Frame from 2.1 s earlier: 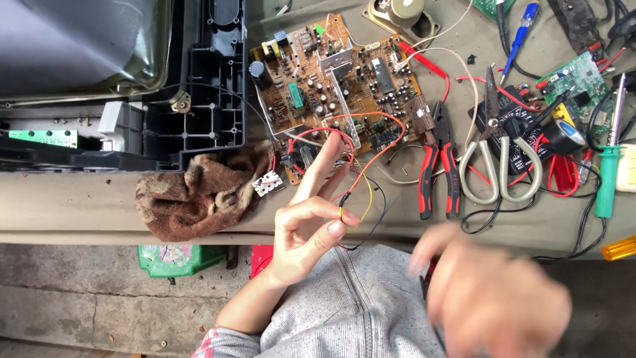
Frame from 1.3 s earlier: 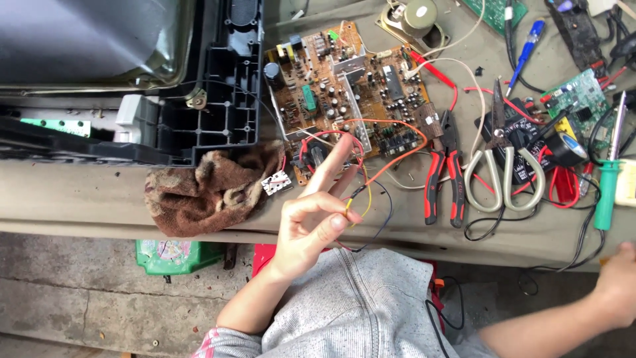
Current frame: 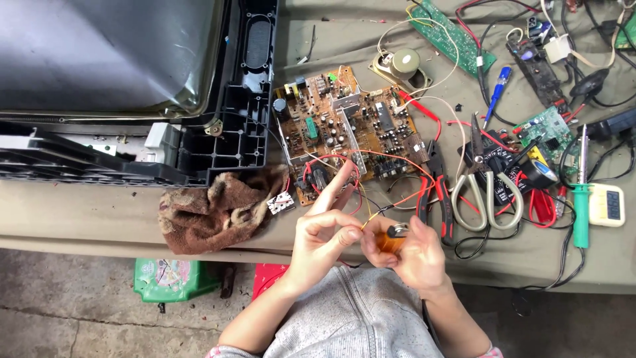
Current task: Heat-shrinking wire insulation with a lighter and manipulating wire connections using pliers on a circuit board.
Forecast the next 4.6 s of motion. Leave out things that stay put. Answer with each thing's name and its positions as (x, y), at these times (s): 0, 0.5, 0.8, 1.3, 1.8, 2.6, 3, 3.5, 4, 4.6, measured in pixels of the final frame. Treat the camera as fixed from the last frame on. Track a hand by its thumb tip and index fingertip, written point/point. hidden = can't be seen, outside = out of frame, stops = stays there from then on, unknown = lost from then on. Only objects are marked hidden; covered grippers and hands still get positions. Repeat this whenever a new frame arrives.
orange lighter: (393, 238) (407, 232) (401, 233) (424, 241) (405, 228) (402, 227) (396, 232) (423, 234) (451, 234) (447, 233)
bunch of thin colored wires: (377, 211) (380, 212) (380, 211) (383, 211) (385, 212) (390, 221) (390, 221) (389, 223) (391, 226) (393, 228)
left hand: (366, 223)/(368, 228) (369, 225)/(370, 229) (369, 224)/(370, 228) (372, 223)/(373, 228) (375, 226)/(376, 228) (382, 235)/(381, 232) (383, 234)/(382, 233) (376, 234)/(379, 238) (382, 235)/(382, 235) (382, 232)/(384, 233)
right hand: (417, 215)/(367, 243) (414, 235)/(384, 246) (420, 224)/(384, 245) (438, 243)/(402, 256) (412, 209)/(394, 247) (411, 209)/(389, 238) (407, 217)/(383, 242) (450, 246)/(408, 245) (411, 215)/(417, 230) (415, 222)/(415, 229)

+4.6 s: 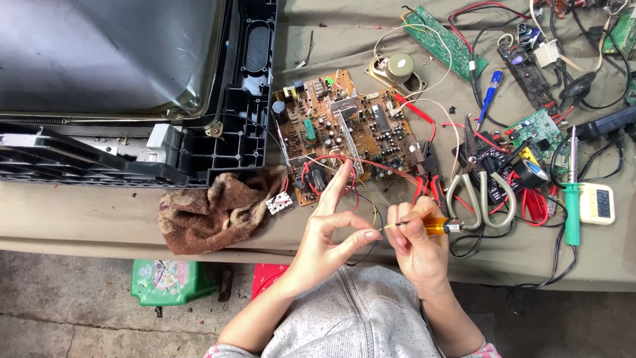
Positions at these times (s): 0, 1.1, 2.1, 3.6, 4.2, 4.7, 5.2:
orange lighter: (438, 226) (393, 230) (388, 226) (433, 240) (419, 247) (415, 247) (418, 255)
bunch of thin colored wires: (388, 224) (378, 214) (379, 218) (381, 225) (378, 229) stops
left hand: (377, 227)/(379, 228) (370, 222)/(369, 227) (371, 230)/(372, 230) (373, 230)/(372, 234) (373, 235)/(375, 229) (374, 236)/(370, 233) (370, 244)/(368, 239)
right hand: (409, 219)/(410, 225) (417, 214)/(378, 243) (400, 213)/(375, 239) (401, 226)/(395, 222) (382, 234)/(383, 231) (388, 235)/(387, 234) (389, 239)/(387, 237)

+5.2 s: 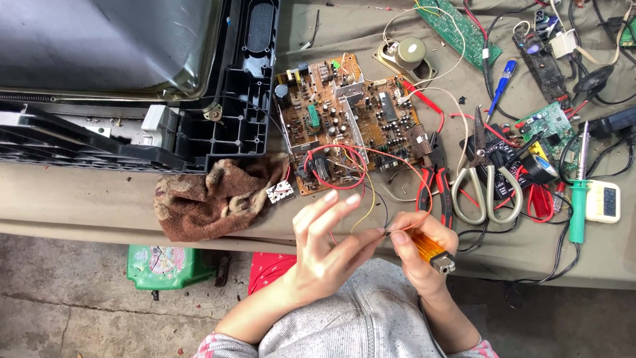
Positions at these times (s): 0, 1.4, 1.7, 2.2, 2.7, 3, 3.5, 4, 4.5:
orange lighter: (430, 252) (434, 240) (429, 239) (452, 233) (591, 155) (572, 159) (574, 173) stops
bunch of thin colored wires: (384, 225) (382, 220) (383, 214) (381, 207) (376, 210) (360, 220) (346, 225) (306, 219) (321, 232)
left hand: (378, 238)/(376, 232) (373, 231)/(376, 231) (376, 227)/(384, 221) (364, 224)/(374, 213) (356, 238)/(375, 223) (343, 263)/(353, 245) (337, 321)/(334, 287) (249, 275)/(265, 246) (286, 281)/(317, 274)
right hand: (397, 233)/(394, 230) (395, 224)/(390, 224) (391, 217)/(388, 221) (422, 232)/(417, 223) (588, 176)/(595, 159) (587, 164)/(595, 150) (411, 208)/(390, 196) (368, 211)/(357, 206) (362, 220)/(351, 214)

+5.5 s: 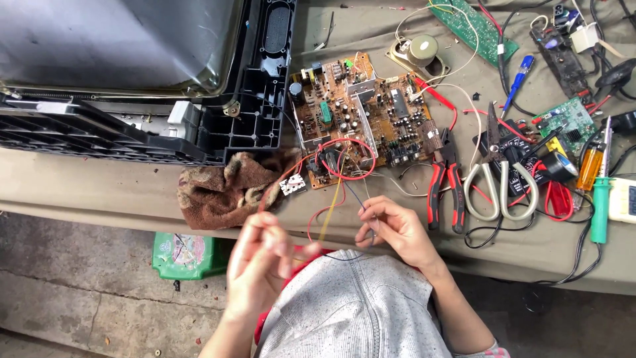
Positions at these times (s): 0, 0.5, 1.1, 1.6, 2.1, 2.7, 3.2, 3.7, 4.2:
bunch of thin colored wires: (333, 207) (348, 212) (348, 207) (335, 203) (338, 208) (344, 203) (356, 218) (354, 217) (311, 214)
left hand: (274, 245)/(278, 229) (333, 262)/(334, 271) (329, 258)/(332, 247) (214, 242)/(235, 213) (289, 249)/(265, 255) (291, 276)/(266, 240) (346, 262)/(350, 261) (352, 277)/(354, 255) (263, 262)/(262, 266)
right hand: (369, 224)/(363, 225) (371, 224)/(385, 221) (373, 219)/(377, 219) (366, 227)/(364, 229) (389, 220)/(392, 216) (384, 221)/(390, 219) (396, 219)/(391, 215) (389, 223)/(381, 212) (382, 219)/(373, 211)

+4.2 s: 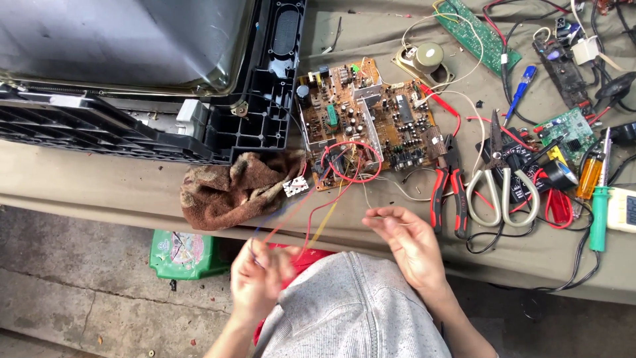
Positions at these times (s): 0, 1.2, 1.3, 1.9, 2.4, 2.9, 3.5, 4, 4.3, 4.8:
bunch of thin colored wires: (318, 217) (341, 234) (337, 234) (339, 225) (328, 219) (318, 213) (308, 203) (327, 213) (329, 216) (303, 219)
looped thick red cable: (352, 161) (349, 164) (347, 161) (351, 150) (341, 165) (315, 183) (294, 181) (315, 193) (316, 191) (339, 183)
left hand: (269, 263)/(268, 267) (332, 301)/(363, 295) (331, 301)/(362, 295) (329, 282)/(356, 274) (301, 210)/(318, 213) (271, 200)/(279, 199) (226, 182)/(263, 163) (307, 213)/(309, 196) (301, 214)/(308, 204) (262, 225)/(275, 213)
right hand: (387, 224)/(378, 215) (357, 184)/(356, 171) (369, 172)/(361, 160) (372, 143)/(380, 153) (348, 182)/(374, 206) (335, 229)/(341, 226) (395, 225)/(384, 230) (398, 222)/(384, 224) (377, 209)/(365, 206) (374, 220)/(363, 220)

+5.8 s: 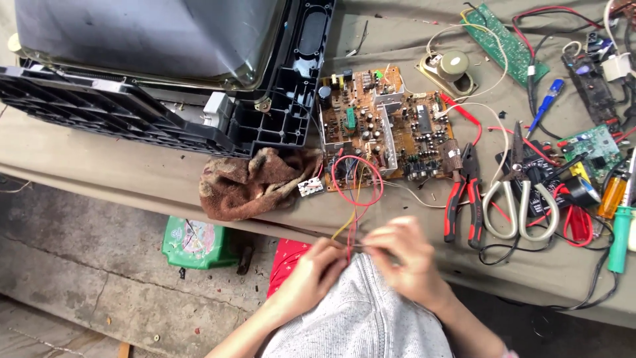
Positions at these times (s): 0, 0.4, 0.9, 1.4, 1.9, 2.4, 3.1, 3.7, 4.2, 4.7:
bunch of thin colored wires: (352, 227) (348, 238) (352, 237) (362, 224) (356, 219) (353, 217) (354, 206) (357, 212) (355, 222) (355, 216)
small white socket board: (310, 186) (310, 186) (310, 191) (333, 215) (338, 215) (338, 215) (334, 204) stops
left hand: (345, 262)/(350, 257) (316, 234)/(325, 226) (310, 201)/(302, 190) (339, 235)/(326, 223) (347, 231)/(338, 223) (349, 234)/(333, 224) (338, 221)/(337, 216) (337, 214)/(341, 210) (331, 217)/(331, 214) (334, 215)/(334, 209)
right hand: (365, 249)/(363, 245) (346, 234)/(349, 234) (357, 229)/(353, 230) (384, 229)/(380, 227) (361, 221)/(357, 211) (355, 217)/(354, 214) (354, 211)/(352, 208) (355, 207)/(352, 212) (359, 220)/(354, 220) (350, 216)/(350, 212)

